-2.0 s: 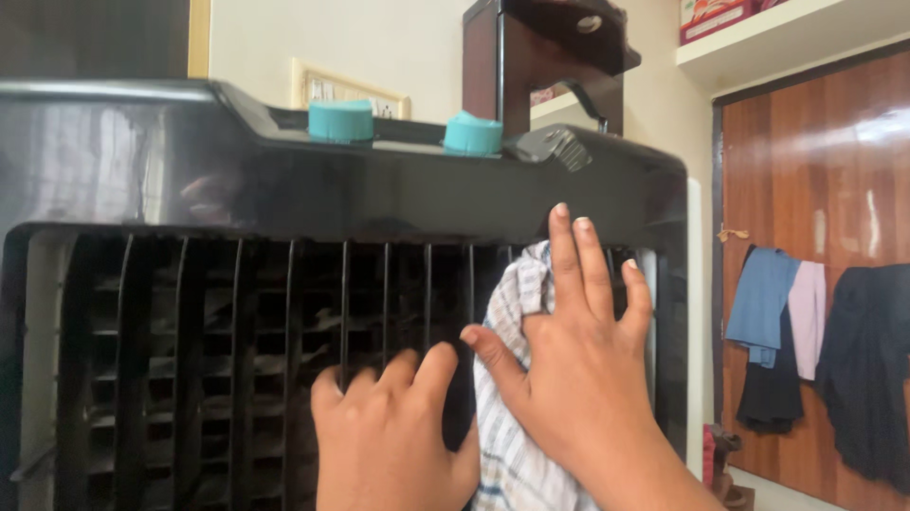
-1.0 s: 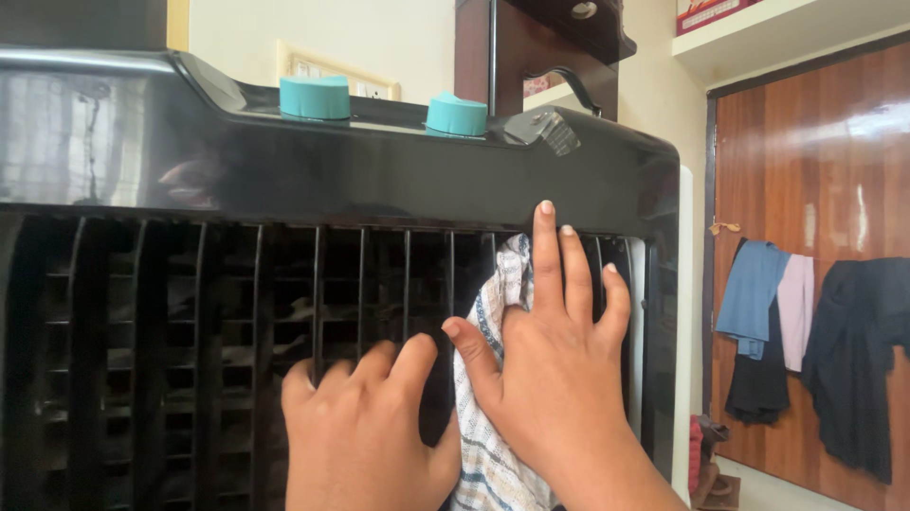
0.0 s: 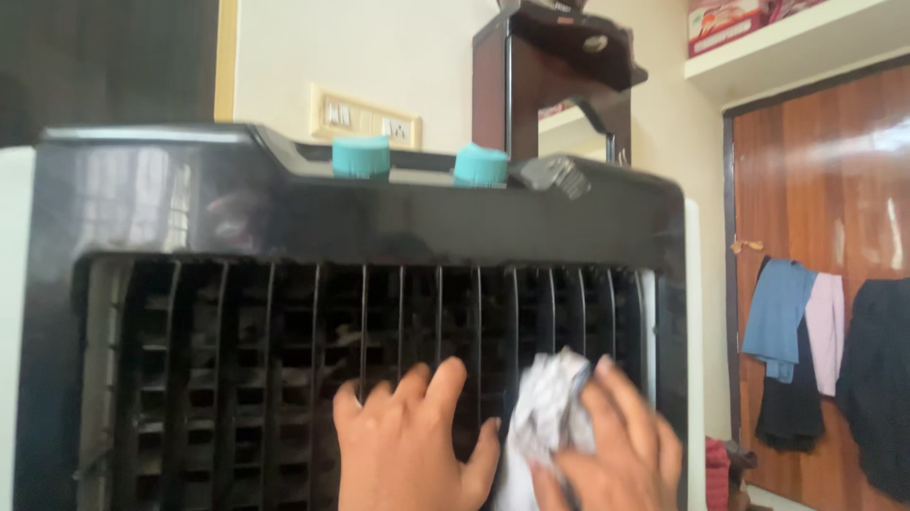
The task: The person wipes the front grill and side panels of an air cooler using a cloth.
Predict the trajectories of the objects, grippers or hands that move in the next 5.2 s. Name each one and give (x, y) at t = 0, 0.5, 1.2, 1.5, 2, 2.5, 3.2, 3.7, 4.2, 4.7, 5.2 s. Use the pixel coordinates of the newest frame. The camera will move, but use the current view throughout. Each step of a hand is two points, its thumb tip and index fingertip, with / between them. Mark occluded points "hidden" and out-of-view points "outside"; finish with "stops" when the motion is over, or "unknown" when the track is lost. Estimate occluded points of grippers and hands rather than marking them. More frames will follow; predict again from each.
white checked cloth: (545, 433) (704, 444) (508, 404) (512, 428) (478, 358) (424, 355) (414, 370) (418, 347) (418, 354) (401, 385) (511, 438)
left hand: (489, 428)/(455, 372) (448, 463)/(440, 377) (349, 497)/(360, 387) (351, 483)/(363, 381) (283, 381)/(254, 285) (308, 399)/(279, 315) (310, 424)/(283, 377) (299, 429)/(275, 421) (300, 428)/(270, 416) (298, 430)/(268, 404) (295, 442)/(264, 420)
right hand: (540, 474)/(556, 461) (717, 414)/(706, 401) (469, 432)/(500, 341) (486, 486)/(482, 451) (479, 374)/(506, 271) (381, 434)/(388, 371) (371, 397)/(385, 388) (369, 379)/(391, 363) (371, 384)/(388, 379) (355, 422)/(366, 413) (562, 451)/(565, 429)

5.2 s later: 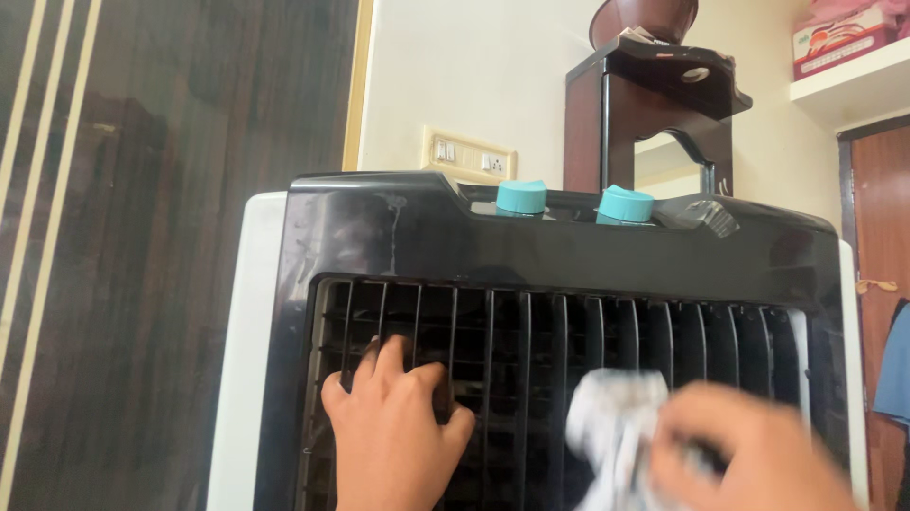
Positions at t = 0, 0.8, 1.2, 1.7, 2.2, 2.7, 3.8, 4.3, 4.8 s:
white checked cloth: (620, 443) (546, 402) (530, 438) (533, 444) (534, 441) (537, 449) (537, 455) stops
right hand: (669, 458)/(671, 440) (540, 399)/(543, 388) (548, 387)/(555, 374) (550, 381)/(556, 374) (555, 392)/(563, 379) (552, 387)/(556, 371) (554, 384)/(552, 364) (553, 384)/(551, 366) (555, 381)/(548, 354)

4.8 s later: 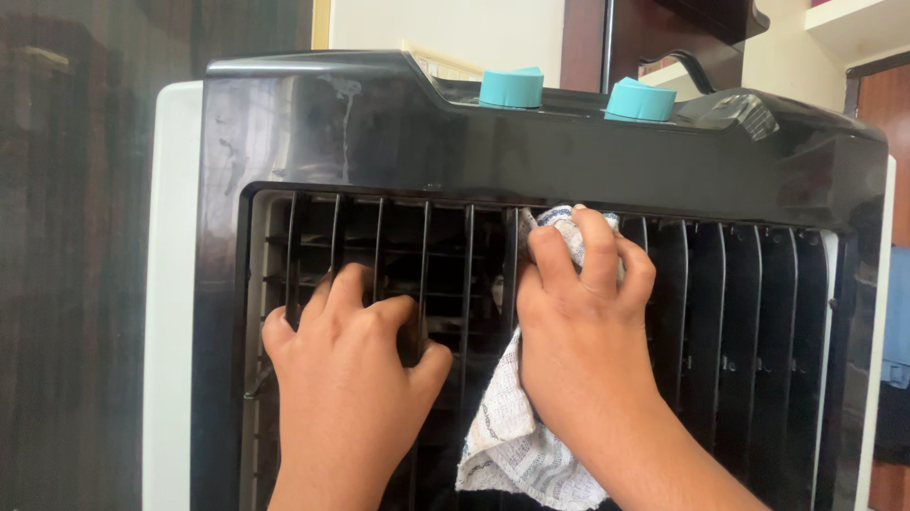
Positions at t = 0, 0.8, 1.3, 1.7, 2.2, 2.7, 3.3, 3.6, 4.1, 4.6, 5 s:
white checked cloth: (519, 395) (517, 395) (519, 407) (582, 387) (615, 381) (610, 401) (600, 394) (605, 408) (597, 411) (591, 414) (589, 410)
left hand: (433, 343)/(408, 325) (428, 349)/(402, 315) (420, 359)/(396, 294) (451, 358)/(429, 237) (511, 337)/(480, 219) (499, 342)/(471, 290) (496, 368)/(470, 338) (498, 368)/(471, 345) stops
right hand: (546, 307)/(538, 275) (540, 332)/(547, 304) (538, 335)/(524, 304) (603, 339)/(601, 309) (604, 332)/(613, 289) (622, 345)/(599, 309) (627, 345)/(598, 298) (617, 367)/(594, 324) (615, 376)/(600, 345) (609, 392)/(592, 326) (607, 397)/(596, 331)

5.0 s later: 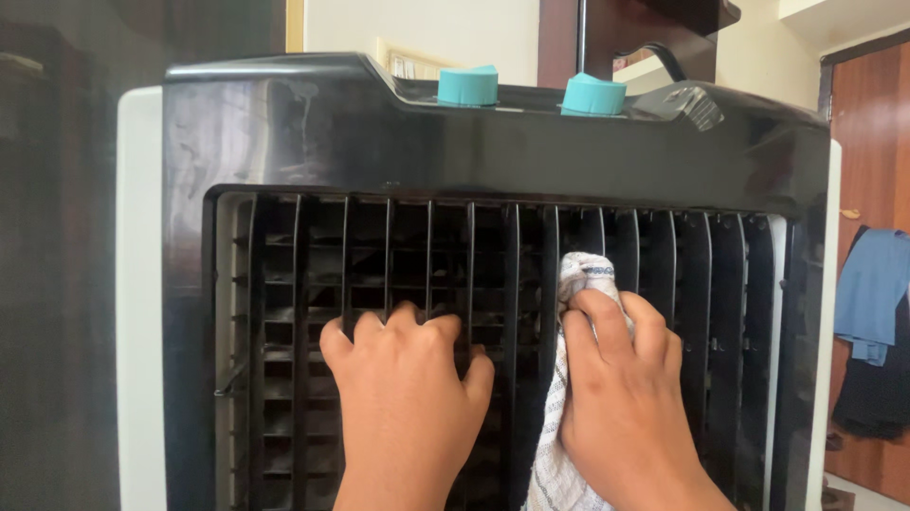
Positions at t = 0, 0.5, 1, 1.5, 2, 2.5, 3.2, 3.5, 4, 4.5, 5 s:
white checked cloth: (563, 390) (562, 390) (567, 400) (593, 358) (516, 388) (495, 378) (501, 377) (507, 376) (545, 383) (528, 315) (524, 282)
left hand: (476, 352)/(449, 338) (476, 350)/(449, 340) (478, 353)/(450, 339) (474, 356)/(445, 340) (470, 363)/(444, 339) (461, 365)/(438, 360) (415, 372)/(435, 349) (416, 361)/(435, 347) (468, 363)/(437, 343) (455, 374)/(433, 339) (463, 364)/(435, 343)
right hand: (580, 377)/(569, 316) (582, 380)/(568, 316) (581, 374)/(568, 329) (637, 325)/(599, 284) (548, 379)/(533, 323) (484, 316)/(515, 315) (506, 357)/(510, 325) (523, 365)/(515, 331) (557, 351)/(562, 330) (527, 298)/(525, 238) (537, 273)/(522, 249)

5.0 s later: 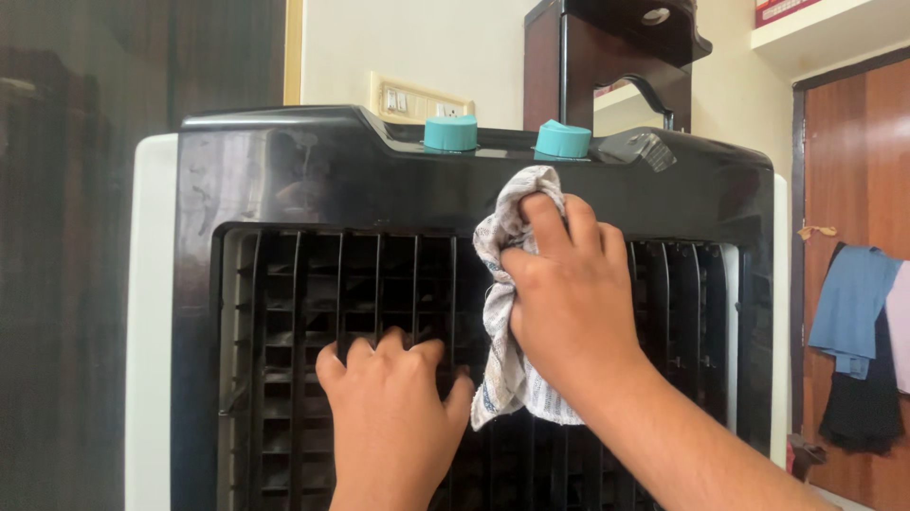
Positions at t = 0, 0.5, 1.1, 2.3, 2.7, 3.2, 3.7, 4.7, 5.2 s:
white checked cloth: (515, 298) (511, 331) (500, 344) (552, 351) (557, 377) (569, 388) (614, 374) (662, 398) (615, 409)
left hand: (461, 374)/(435, 355) (462, 377)/(438, 367) (414, 361)/(430, 363) (460, 381)/(431, 356) (462, 378)/(435, 365) (476, 377)/(440, 313) (489, 443)/(453, 336) (527, 440)/(493, 298) (486, 472)/(450, 341)
right hand: (526, 290)/(512, 269) (530, 327)/(522, 298) (510, 318)/(517, 280) (552, 329)/(577, 283) (560, 378)/(570, 318) (585, 389)/(585, 342) (629, 349)/(641, 306) (673, 364)/(685, 306) (624, 376)/(634, 335)

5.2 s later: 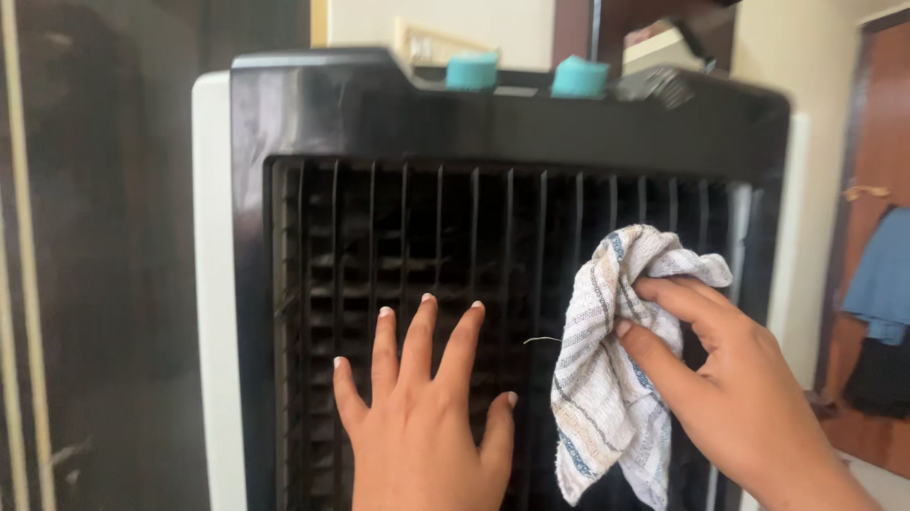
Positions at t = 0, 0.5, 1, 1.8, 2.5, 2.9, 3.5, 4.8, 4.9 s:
white checked cloth: (614, 358) (583, 369) (589, 363) (572, 370) (569, 364) (563, 356) (561, 371) (621, 446) (604, 441)
left hand: (496, 405)/(468, 294) (493, 426)/(470, 329) (493, 441)/(480, 353) (511, 426)/(471, 353) (521, 455)/(472, 350) (517, 453)/(465, 354) (523, 486)/(456, 368) outside/(470, 416) outside/(478, 416)
right hand: (625, 330)/(640, 293) (582, 355)/(593, 314) (585, 369)/(590, 327) (575, 368)/(575, 333) (574, 358)/(569, 330) (568, 355)/(564, 326) (567, 360)/(567, 329) (627, 455)/(638, 417) (612, 455)/(622, 404)

